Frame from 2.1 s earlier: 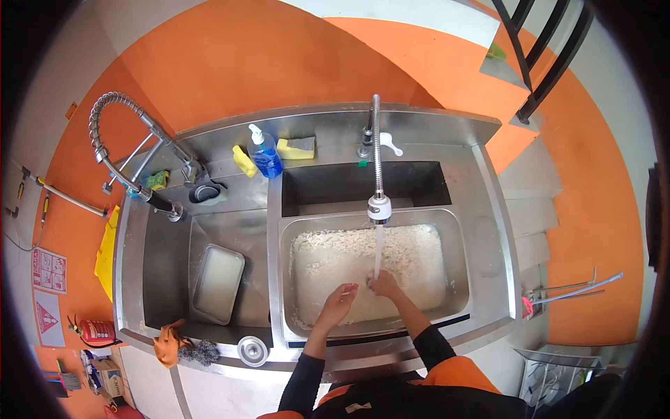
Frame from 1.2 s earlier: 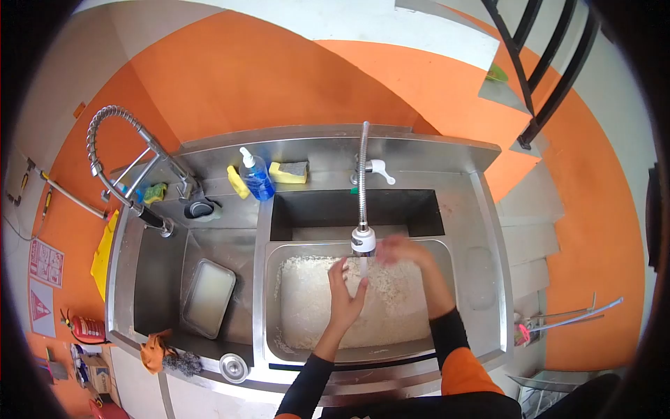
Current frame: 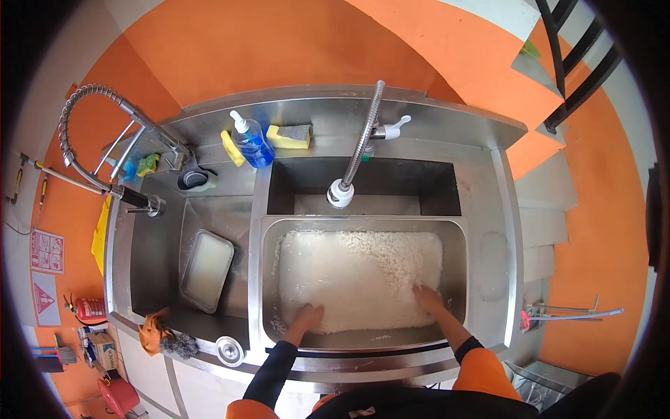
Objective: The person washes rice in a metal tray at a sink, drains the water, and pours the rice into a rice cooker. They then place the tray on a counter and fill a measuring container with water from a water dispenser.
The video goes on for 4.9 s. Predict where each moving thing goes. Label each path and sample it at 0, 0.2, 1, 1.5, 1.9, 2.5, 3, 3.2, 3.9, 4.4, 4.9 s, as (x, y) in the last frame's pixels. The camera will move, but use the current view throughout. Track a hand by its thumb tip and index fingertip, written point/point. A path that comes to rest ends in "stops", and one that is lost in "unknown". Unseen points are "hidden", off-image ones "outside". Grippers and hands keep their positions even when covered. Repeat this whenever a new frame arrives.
left hand: (320, 313)/(311, 307) (351, 304)/(346, 300) (317, 280)/(309, 266) (367, 302)/(359, 303) (370, 267)/(368, 249) (337, 305)/(329, 305) (369, 267)/(367, 252) (348, 264)/(339, 248) (356, 300)/(351, 294) (346, 264)/(337, 247) (329, 298)/(327, 298)
right hand: (414, 287)/(419, 289) (395, 292)/(392, 302) (411, 273)/(419, 274) (374, 296)/(375, 294) (383, 257)/(390, 244) (392, 301)/(392, 306) (374, 260)/(372, 250) (395, 256)/(405, 247) (371, 299)/(366, 301) (392, 253)/(405, 243) (394, 309)/(390, 306)

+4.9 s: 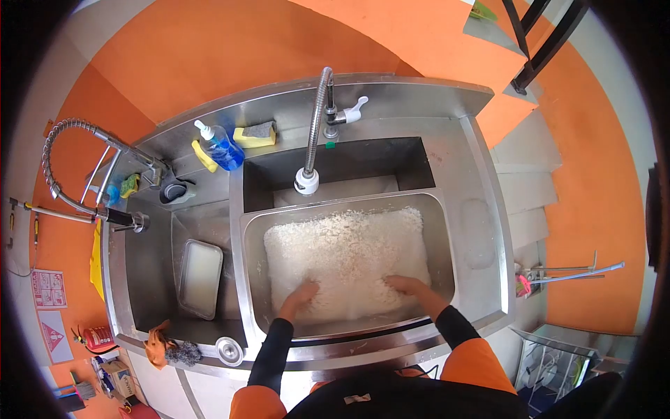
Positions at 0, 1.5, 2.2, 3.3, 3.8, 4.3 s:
left hand: (317, 286)/(316, 286) (308, 250)/(297, 238) (331, 276)/(326, 269) (325, 285)/(316, 268) (309, 218)/(290, 193) (322, 253)/(313, 236)
right hand: (383, 289)/(380, 286) (398, 240)/(405, 238) (370, 270)/(374, 265) (380, 278)/(379, 271) (351, 175)/(350, 173) (370, 124)/(369, 130)

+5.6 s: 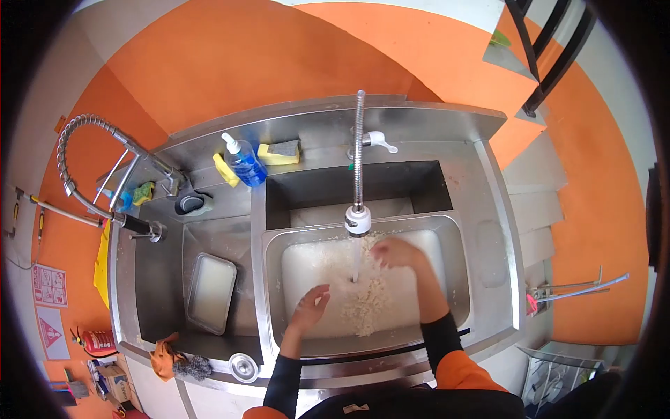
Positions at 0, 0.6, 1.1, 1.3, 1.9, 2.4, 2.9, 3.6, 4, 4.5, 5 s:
large metal tray of rice: (365, 286) (365, 286) (365, 286) (365, 286) (379, 289) (393, 300) (447, 316) (530, 301) (531, 299) (515, 295) (521, 302)
flexible faucet spout with white nozzle: (358, 178) (358, 178) (339, 147) stops
left hand: (326, 296)/(327, 285) (351, 288)/(358, 280) (331, 190)/(331, 181) (351, 220)/(345, 200) (355, 240)/(332, 236) (365, 244)/(336, 241) (425, 254)/(387, 247) (527, 256)/(506, 250) (535, 248)/(514, 238) (532, 248)/(511, 234) (526, 250)/(518, 221)
right hand: (375, 258)/(372, 255) (405, 107)/(390, 120) (424, 303)/(418, 312) (426, 341)/(415, 348) (435, 335)/(428, 341) (451, 354)/(442, 357) (501, 372)/(490, 375) (552, 354)/(542, 357) (552, 355)/(539, 358) (584, 338)/(576, 343) (574, 300)/(576, 298)

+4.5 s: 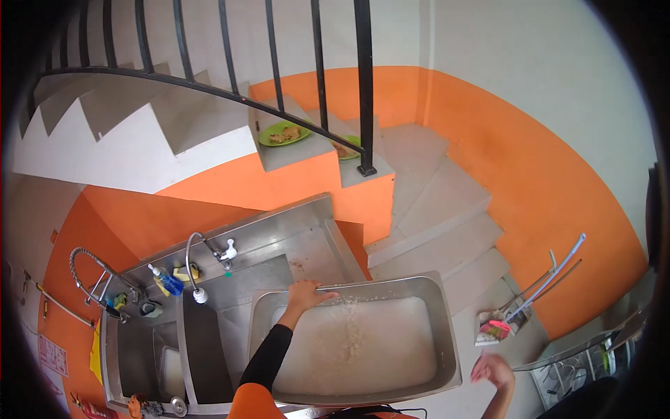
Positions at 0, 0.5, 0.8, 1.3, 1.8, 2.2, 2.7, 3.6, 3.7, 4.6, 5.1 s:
large metal tray of rice: (354, 340) (351, 346) (341, 343) (336, 335) (351, 340) (393, 347) (421, 343) (412, 350) (412, 349) (400, 346) (399, 344)
left hand: (337, 298)/(317, 293) (328, 301)/(315, 281) (250, 352)/(232, 348) (238, 364)/(246, 366) (261, 338)/(267, 342) (290, 332)/(294, 338) (305, 335)/(310, 342) (292, 335)/(302, 341) (292, 336)/(302, 340) (284, 342)/(298, 350) (281, 344)/(296, 352)
right hand: (479, 359)/(472, 368) (443, 325)/(448, 322) (443, 325)/(445, 325) (434, 310)/(434, 305) (469, 348)/(472, 341) (495, 366)/(495, 362) (515, 346)/(515, 343) (521, 339)/(520, 339) (522, 338)/(521, 337) (515, 326)/(515, 325) (514, 322)/(512, 316)

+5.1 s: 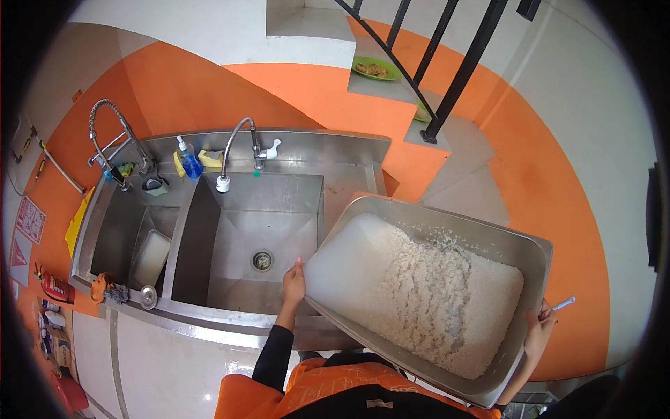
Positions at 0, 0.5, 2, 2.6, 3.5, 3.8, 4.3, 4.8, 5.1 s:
left hand: (299, 259)/(307, 273) (296, 259)/(304, 273) (296, 257)/(305, 272) (295, 258)/(302, 273) (294, 258)/(302, 269) (292, 259)/(298, 259) stops

